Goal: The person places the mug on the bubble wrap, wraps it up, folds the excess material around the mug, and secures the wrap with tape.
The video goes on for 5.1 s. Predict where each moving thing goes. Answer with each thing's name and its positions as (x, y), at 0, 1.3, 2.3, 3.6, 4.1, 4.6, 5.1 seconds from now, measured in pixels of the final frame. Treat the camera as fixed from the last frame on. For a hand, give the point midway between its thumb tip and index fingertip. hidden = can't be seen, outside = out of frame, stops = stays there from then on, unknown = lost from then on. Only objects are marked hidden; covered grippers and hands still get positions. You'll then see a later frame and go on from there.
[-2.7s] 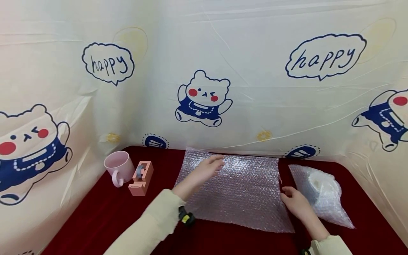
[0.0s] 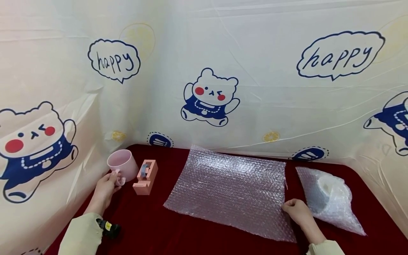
pink mug: (122, 166) (137, 153) (200, 159) (234, 175) stops
left hand: (111, 173) (123, 164) (184, 169) (216, 182) stops

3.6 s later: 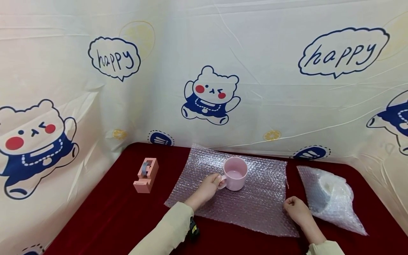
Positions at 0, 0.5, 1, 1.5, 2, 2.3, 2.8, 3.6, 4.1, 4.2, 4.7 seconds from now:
bubble wrap sheet: (233, 191) (233, 192) (232, 193) (232, 192) (233, 192) (232, 192) (232, 191) (230, 191) (227, 187) (225, 186) (218, 183)
left hand: (216, 181) (216, 180) (216, 181) (218, 181) (214, 179) (194, 172) (172, 175) stops
right hand: (280, 206) (280, 206) (280, 206) (279, 206) (277, 204) (278, 205) (278, 203) (272, 207) (270, 186) (270, 184) (255, 169)

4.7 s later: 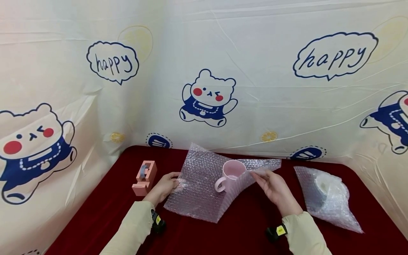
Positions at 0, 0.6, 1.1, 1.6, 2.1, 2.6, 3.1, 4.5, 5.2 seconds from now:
bubble wrap sheet: (217, 184) (216, 183) (214, 183) (214, 183) (213, 184) (214, 182) (215, 183) (222, 189) (224, 191)
left hand: (173, 179) (173, 180) (173, 180) (174, 180) (177, 175) (180, 169) (187, 162) (219, 161) (225, 169)
right hand: (253, 170) (243, 170) (233, 179) (231, 182) (232, 185) (234, 185) (235, 185) (232, 185) (231, 182)

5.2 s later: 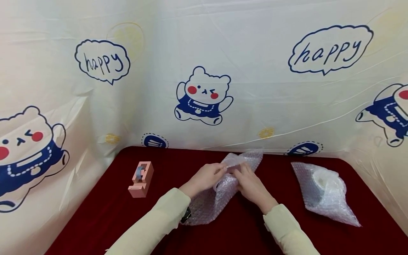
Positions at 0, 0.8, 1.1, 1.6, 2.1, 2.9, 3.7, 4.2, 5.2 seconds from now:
bubble wrap sheet: (221, 190) (223, 187) (223, 186) (224, 185) (225, 185) (225, 185) (227, 184) stops
right hand: (229, 181) (234, 175) (234, 175) (232, 176) (233, 176) (234, 171) (235, 170) (237, 167) (248, 165)

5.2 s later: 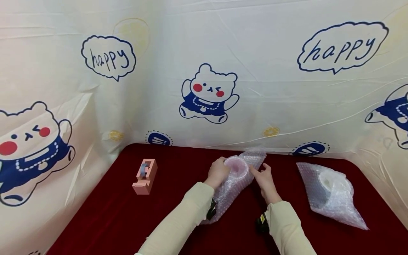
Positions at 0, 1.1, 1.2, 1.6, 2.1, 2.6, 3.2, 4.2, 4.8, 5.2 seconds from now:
left hand: (221, 163) (222, 164) (223, 164) (224, 164) (222, 162) (221, 164) (222, 166) (222, 166) (222, 167) (217, 171)
right hand: (253, 165) (252, 165) (252, 164) (252, 162) (248, 164) (247, 159) (247, 155) (237, 156) stops

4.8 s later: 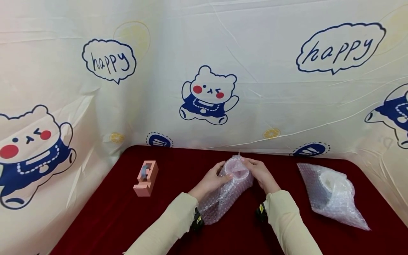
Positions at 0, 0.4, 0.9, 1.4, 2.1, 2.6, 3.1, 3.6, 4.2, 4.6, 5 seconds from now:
bubble wrap sheet: (228, 187) (227, 188) (225, 190) (226, 190) (227, 190) (228, 189) (230, 185) (230, 184) (232, 181) stops
left hand: (222, 169) (217, 172) (206, 187) (207, 194) (209, 198) (213, 197) (211, 184) (206, 184) (209, 178) (217, 173) (221, 172)

